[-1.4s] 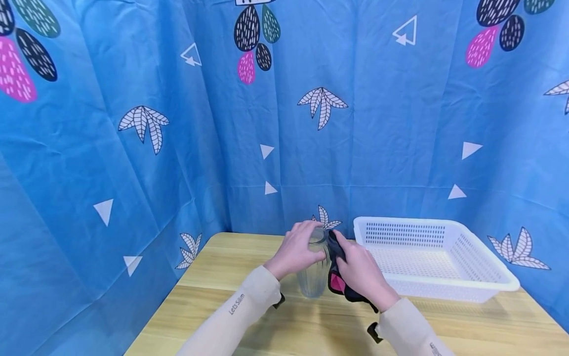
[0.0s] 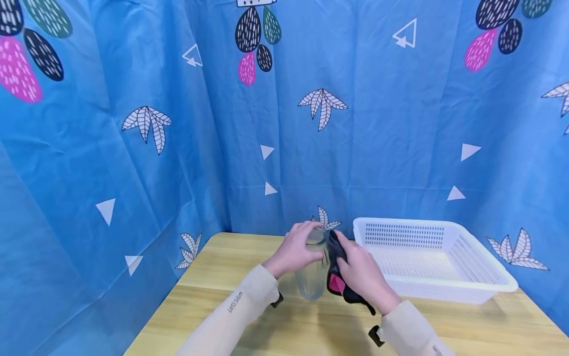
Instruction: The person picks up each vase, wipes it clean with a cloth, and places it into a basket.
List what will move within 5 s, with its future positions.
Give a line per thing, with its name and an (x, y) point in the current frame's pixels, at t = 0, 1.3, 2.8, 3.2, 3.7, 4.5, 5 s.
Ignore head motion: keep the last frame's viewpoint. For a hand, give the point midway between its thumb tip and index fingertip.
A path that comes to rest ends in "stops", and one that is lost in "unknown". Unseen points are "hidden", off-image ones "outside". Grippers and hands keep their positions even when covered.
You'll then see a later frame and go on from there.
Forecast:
black and pink cloth: (340, 274) (342, 274) (340, 273) (341, 307) (342, 291) (339, 303) (337, 303)
right hand: (333, 245) (335, 244) (335, 244) (331, 276) (334, 259) (330, 272) (332, 272)

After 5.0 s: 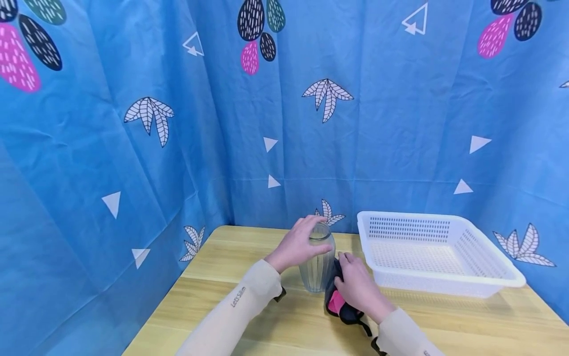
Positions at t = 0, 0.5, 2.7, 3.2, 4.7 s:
clear ribbed glass vase: (317, 259) (316, 258) (316, 259) (317, 258) (380, 209)
black and pink cloth: (340, 296) (356, 295) stops
left hand: (327, 233) (327, 233) (312, 242) (313, 245) (391, 196)
right hand: (335, 266) (376, 250) unknown

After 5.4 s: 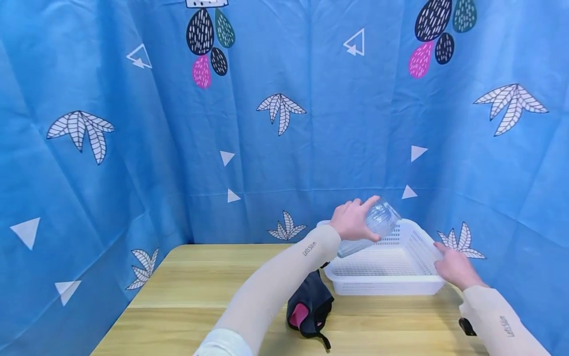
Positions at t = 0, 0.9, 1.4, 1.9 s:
clear ribbed glass vase: (366, 228) (377, 253) (381, 261) (381, 262)
left hand: (379, 219) (381, 253) stops

